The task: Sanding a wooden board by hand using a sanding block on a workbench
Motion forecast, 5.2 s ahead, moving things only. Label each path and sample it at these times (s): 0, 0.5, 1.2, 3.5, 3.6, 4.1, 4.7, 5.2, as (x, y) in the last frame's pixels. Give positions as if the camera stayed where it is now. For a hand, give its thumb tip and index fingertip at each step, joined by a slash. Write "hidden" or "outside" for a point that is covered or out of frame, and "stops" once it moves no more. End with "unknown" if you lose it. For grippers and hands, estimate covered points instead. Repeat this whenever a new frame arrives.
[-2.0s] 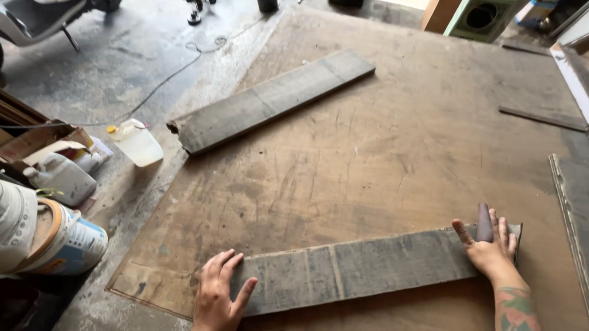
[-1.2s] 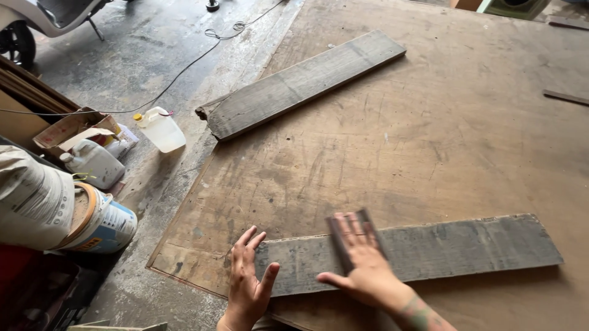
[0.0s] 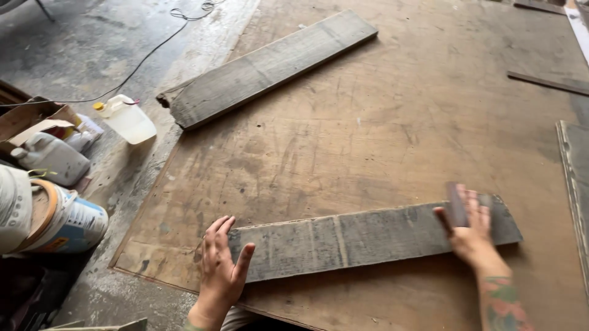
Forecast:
folded purple-brown sandpaper: (466, 206) (467, 212) (271, 235) (567, 279) (581, 284) (577, 302) (573, 279) (505, 250)
gray wooden board with reddish stain: (370, 237) (374, 237) (375, 237) (396, 246) (398, 250) (390, 255) (382, 252) (386, 260)
left hand: (250, 244)/(232, 218) (257, 240)/(237, 213) (247, 243)/(234, 206) (240, 256)/(231, 241) (239, 262)/(231, 242) (237, 285)/(230, 243) (235, 283)/(232, 246) (245, 286)/(244, 249)
right hand: (436, 210)/(458, 185) (434, 217)/(464, 192) (243, 293)/(247, 225) (577, 260)/(564, 254) (572, 266)/(560, 266) (542, 279)/(575, 275) (525, 258)/(588, 260) (468, 251)/(500, 227)

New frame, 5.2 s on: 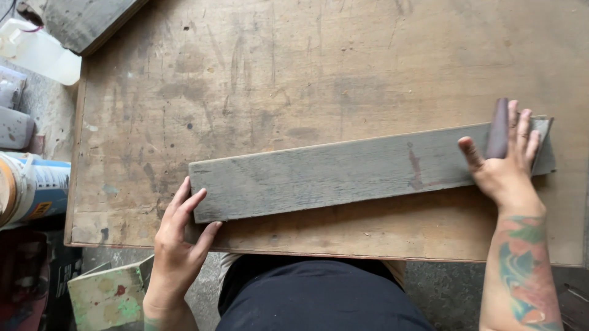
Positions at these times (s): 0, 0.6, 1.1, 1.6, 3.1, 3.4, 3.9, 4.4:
folded purple-brown sandpaper: (511, 131) (303, 154) (252, 186) (420, 177) (258, 186) (220, 189) (412, 159) (569, 132)
gray wooden board with reddish stain: (368, 170) (370, 167) (376, 162) (367, 171) (382, 181) (388, 181) (382, 185) (387, 176)
left hand: (219, 226)/(205, 191) (233, 216)/(195, 168) (225, 216)/(190, 167) (221, 179)/(202, 158) (191, 186)/(195, 161) (191, 195)/(184, 157) (210, 196)/(192, 161) (217, 195)/(196, 162)
right hand: (465, 141)/(508, 103) (266, 213)/(281, 136) (231, 256)/(216, 184) (377, 203)/(409, 149) (238, 255)/(232, 177) (214, 256)/(193, 186) (371, 184)/(400, 128) (522, 126)/(570, 106)

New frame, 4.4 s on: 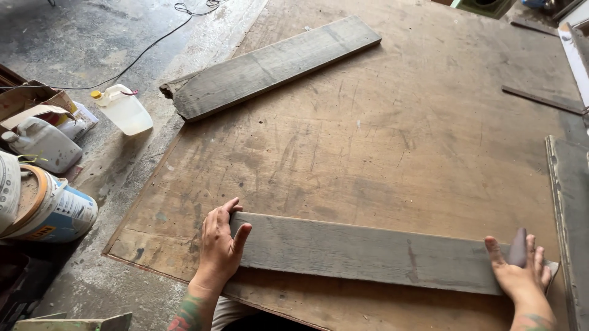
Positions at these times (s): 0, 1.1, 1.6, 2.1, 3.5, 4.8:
folded purple-brown sandpaper: (525, 255) (258, 232) (387, 257) (518, 291) (499, 287) outside
gray wooden board with reddish stain: (382, 253) (391, 257) (386, 256) (389, 252) (284, 72) (291, 70)
left hand: (251, 226)/(236, 201) (230, 226)/(234, 201) (268, 240)/(246, 209) (304, 281)/(312, 220) (248, 110)/(229, 82) (123, 153)/(105, 140)
right hand: (488, 240)/(524, 236) (232, 297)/(235, 224) (356, 276)/(379, 234) (509, 265)/(504, 270) (462, 280)/(505, 274) outside

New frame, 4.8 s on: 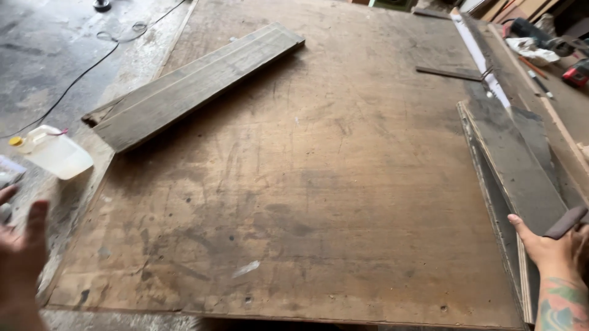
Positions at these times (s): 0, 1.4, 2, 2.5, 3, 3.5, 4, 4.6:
folded purple-brown sandpaper: (567, 222) (455, 201) (375, 212) (231, 218) (218, 240) (374, 222) (456, 202) (346, 209)
dark gray board with nail holes: (523, 179) (329, 222) (314, 213) (321, 219) (326, 221) (323, 214) (332, 211) (325, 212)
left hand: (42, 200)/(17, 189) (200, 227)/(188, 210) (185, 232)/(181, 223) (178, 227)/(181, 219) (176, 226)/(180, 219) (187, 228)/(177, 219) (181, 229)/(174, 221) (183, 225)/(180, 218)
right hand: (515, 219)/(575, 209) (431, 205)/(453, 182) (341, 235)/(367, 189) (202, 275)/(208, 204) (196, 294)/(195, 236) (345, 233)/(368, 198) (433, 194)/(456, 184) (313, 228)/(339, 188)

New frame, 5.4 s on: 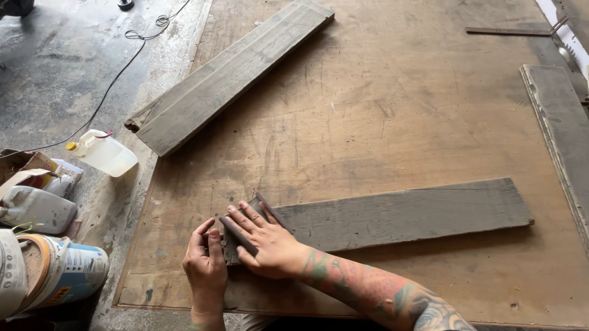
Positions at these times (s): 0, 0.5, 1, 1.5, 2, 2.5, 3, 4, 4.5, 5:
folded purple-brown sandpaper: (252, 225) (377, 207) (503, 188) (469, 196) (285, 221) (264, 251) (420, 223) (473, 204) (353, 213) (249, 239)
left hand: (215, 232)/(214, 222) (218, 236)/(215, 228) (224, 233)/(219, 226) (231, 237)/(222, 228) (226, 232)/(223, 224) (221, 237)/(220, 221) (243, 236)/(228, 223) (245, 237)/(232, 225) (246, 235)/(233, 224) (227, 233)/(222, 221)
right hand: (242, 249)/(228, 216) (360, 222)/(361, 187) (482, 185)/(501, 169) (442, 197)/(463, 173) (264, 253)/(269, 209) (250, 289)/(244, 243) (388, 232)/(410, 196) (442, 207)/(470, 178) (323, 232)/(339, 189) (238, 272)/(229, 229)

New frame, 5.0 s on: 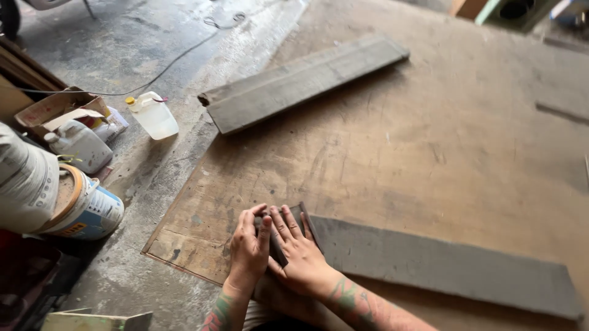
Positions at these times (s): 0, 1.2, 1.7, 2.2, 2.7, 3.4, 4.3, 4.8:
folded purple-brown sandpaper: (284, 232) (554, 274) outside outside outside (562, 276) (307, 233) (342, 243)
dark gray board with nail holes: (410, 260) (401, 263) (427, 234) (428, 265) (412, 265) (414, 264) (421, 274) (422, 276)
left hand: (269, 219)/(263, 206) (272, 238)/(257, 221) (283, 224)/(258, 190) (259, 252)/(255, 232) (263, 269)/(261, 240) (269, 268)/(271, 234) (277, 242)/(272, 219) (280, 242)/(274, 224)
right hand: (265, 259)/(268, 216) (522, 251)/(558, 259) outside outside (564, 308)/outside (523, 252)/(557, 245) (278, 260)/(291, 217) (314, 264)/(323, 224)

